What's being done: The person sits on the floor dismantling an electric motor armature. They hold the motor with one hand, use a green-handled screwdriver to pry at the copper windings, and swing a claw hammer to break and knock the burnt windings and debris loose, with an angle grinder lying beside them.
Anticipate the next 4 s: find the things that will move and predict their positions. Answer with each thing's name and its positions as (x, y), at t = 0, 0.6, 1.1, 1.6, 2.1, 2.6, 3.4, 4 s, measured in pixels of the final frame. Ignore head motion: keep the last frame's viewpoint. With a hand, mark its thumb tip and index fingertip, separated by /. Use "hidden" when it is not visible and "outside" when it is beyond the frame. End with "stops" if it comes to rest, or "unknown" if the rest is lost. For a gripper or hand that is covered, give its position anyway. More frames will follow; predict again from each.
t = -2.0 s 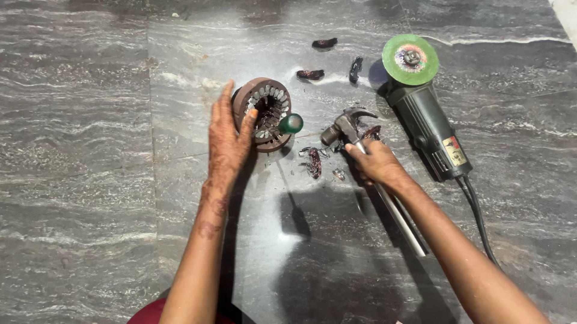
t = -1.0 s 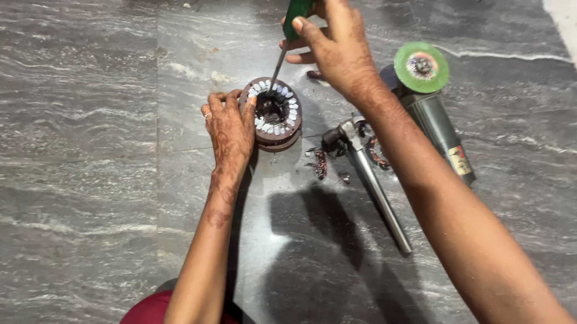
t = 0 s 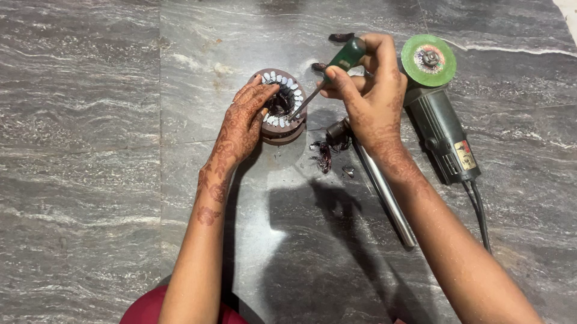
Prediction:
green-handled screwdriver: (328, 78) (328, 78) (328, 81) (320, 82) (318, 83) (318, 88) (302, 96) (302, 94)
steel claw hammer: (372, 173) (372, 173) (372, 173) hidden hidden hidden hidden (365, 163)
left hand: (267, 111)/(280, 88) (268, 110)/(282, 89) (268, 110)/(281, 89) (282, 122)/(303, 100) (288, 121)/(296, 105) (297, 120)/(301, 105) (288, 122)/(293, 106) (290, 122)/(294, 105)
right hand: (336, 62)/(351, 44) (333, 58)/(361, 51) (332, 62)/(361, 58) (313, 72)/(346, 62) (311, 73)/(344, 64) (307, 83)/(340, 71) (324, 97)/(337, 86) (345, 149)/(363, 134)

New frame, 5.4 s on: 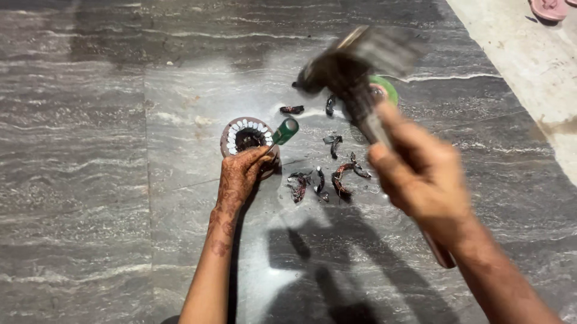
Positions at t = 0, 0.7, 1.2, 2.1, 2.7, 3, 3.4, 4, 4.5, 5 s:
green-handled screwdriver: (279, 140) (273, 137) (271, 133) (240, 118) (275, 141) (273, 146) (271, 144) (273, 130) (249, 133) (254, 136)
steel claw hammer: (374, 131) (385, 131) (344, 146) (406, 158) (365, 165) (364, 161) (402, 136) (332, 189) (439, 165) (420, 174)
left hand: (266, 160)/(269, 146) (263, 158)/(268, 146) (261, 157)/(264, 143) (254, 149)/(257, 142) (262, 160)/(264, 150) (259, 163)/(263, 150) (257, 162)/(261, 148) (259, 157)/(261, 144) (259, 145)/(260, 133) (257, 145)/(259, 133)
right hand: (377, 151)/(371, 131) (376, 144)/(375, 106) (338, 151)/(348, 105) (403, 171)/(402, 129) (358, 176)/(349, 155) (356, 180)/(354, 142) (385, 160)/(377, 123) (335, 207)/(332, 176) (437, 172)/(431, 136) (414, 183)/(413, 142)

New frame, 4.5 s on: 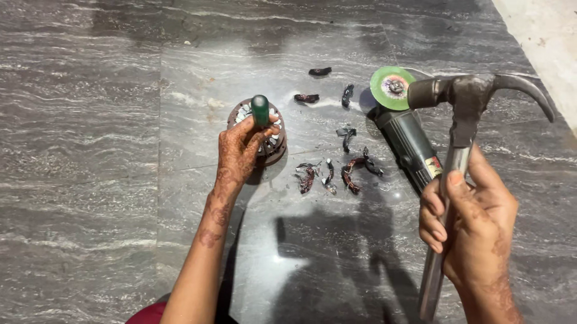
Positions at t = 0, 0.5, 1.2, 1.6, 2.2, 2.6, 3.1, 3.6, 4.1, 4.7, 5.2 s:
green-handled screwdriver: (261, 119) (266, 123) (276, 135) (276, 133) (281, 134) (279, 139) (275, 137) stops
steel claw hammer: (457, 167) (435, 175) (367, 188) (364, 181) (361, 181) (347, 179) (350, 168) (353, 169) (384, 167) (363, 155) (404, 155)
left hand: (270, 132)/(272, 120) (268, 132)/(271, 120) (272, 141)/(278, 129) (271, 142)/(278, 128) (276, 143)/(283, 131) (273, 145)/(279, 138) (273, 146)/(279, 134) (274, 146)/(281, 136) (271, 145)/(278, 133) (268, 143)/(274, 129) (272, 144)/(279, 132)
right hand: (454, 174)/(452, 136) (428, 184)/(431, 140) (362, 200)/(366, 160) (358, 192)/(363, 152) (360, 197)/(365, 160) (343, 187)/(343, 147) (341, 192)/(344, 151) (353, 194)/(347, 170) (368, 185)/(358, 164) (365, 182)/(356, 156) (382, 173)/(362, 170)

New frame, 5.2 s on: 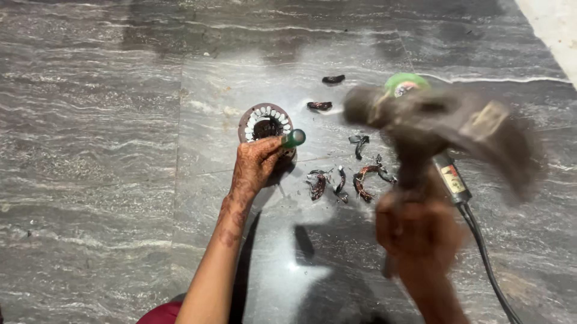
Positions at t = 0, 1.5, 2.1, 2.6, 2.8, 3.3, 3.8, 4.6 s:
round motor stator with copper windings: (267, 132) (265, 130) (262, 128) (256, 127) (256, 127) (252, 125) (250, 121) (244, 114)
green-handled screwdriver: (288, 141) (286, 140) (281, 134) (271, 133) (272, 133) (266, 138) (261, 131) (249, 123)
steel claw hammer: (415, 162) (328, 170) (405, 151) (320, 155) (360, 146) (331, 151) (367, 158) (288, 140)
left hand: (285, 150)/(292, 139) (279, 145)/(285, 132) (273, 143)/(279, 128) (266, 139)/(271, 125) (265, 140)/(270, 126) (261, 140)/(265, 129) (254, 135)/(256, 122) (247, 126)/(251, 113)
right hand: (391, 180)/(372, 178) (341, 180)/(340, 172) (386, 175)/(380, 170) (331, 179)/(330, 151) (350, 176)/(343, 145) (336, 172)/(334, 161) (339, 174)/(332, 159) (300, 161)/(299, 138)

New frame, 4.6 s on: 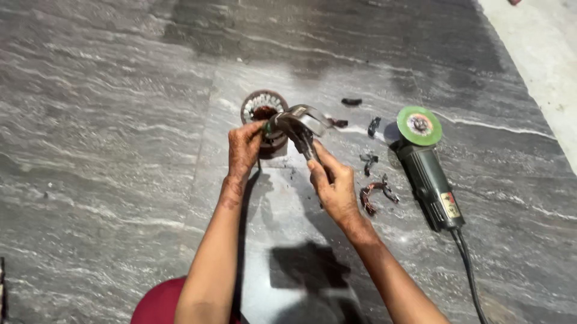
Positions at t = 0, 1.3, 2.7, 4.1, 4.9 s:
round motor stator with copper windings: (265, 119) (263, 116) (266, 159) (276, 177) (301, 194)
green-handled screwdriver: (269, 128) (270, 124) (238, 86) (272, 142) (270, 141)
steel claw hammer: (307, 148) (319, 137) (367, 185) (362, 186) (362, 186)
left hand: (265, 130)/(272, 119) (262, 129)/(267, 116) (254, 106)/(249, 94) (269, 153)/(270, 137) (281, 146)/(281, 136)
right hand: (315, 168)/(316, 148) (324, 173)/(319, 171) (372, 204)/(379, 188) (269, 197)/(270, 172) (309, 189)/(328, 181)

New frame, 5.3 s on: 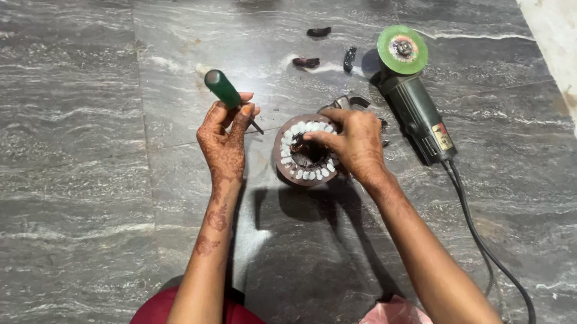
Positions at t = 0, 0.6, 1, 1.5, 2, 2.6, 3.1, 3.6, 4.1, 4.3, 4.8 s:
round motor stator with copper windings: (307, 150) (305, 149) (306, 145) (309, 151) (308, 145) (308, 140) (305, 139) stops
green-handled screwdriver: (234, 101) (246, 105) (243, 100) (288, 121) (291, 130) (283, 130) (285, 133) (293, 149) (315, 167) (292, 152) (294, 151)
left hand: (250, 107)/(248, 95) (260, 112)/(260, 102) (260, 110)/(260, 99) (303, 129)/(303, 124) (305, 141)/(309, 134) (302, 140)/(304, 133) (304, 142)/(304, 132) (307, 153)/(311, 149) (312, 158)/(318, 153) (309, 158)/(312, 152) (312, 157)/(314, 150)
right hand: (310, 138)/(321, 114) (293, 137)/(282, 109) (308, 125)/(303, 104) (293, 129)/(297, 109) (292, 119)/(282, 101) (289, 120)/(278, 102) (288, 123)/(278, 104) stops

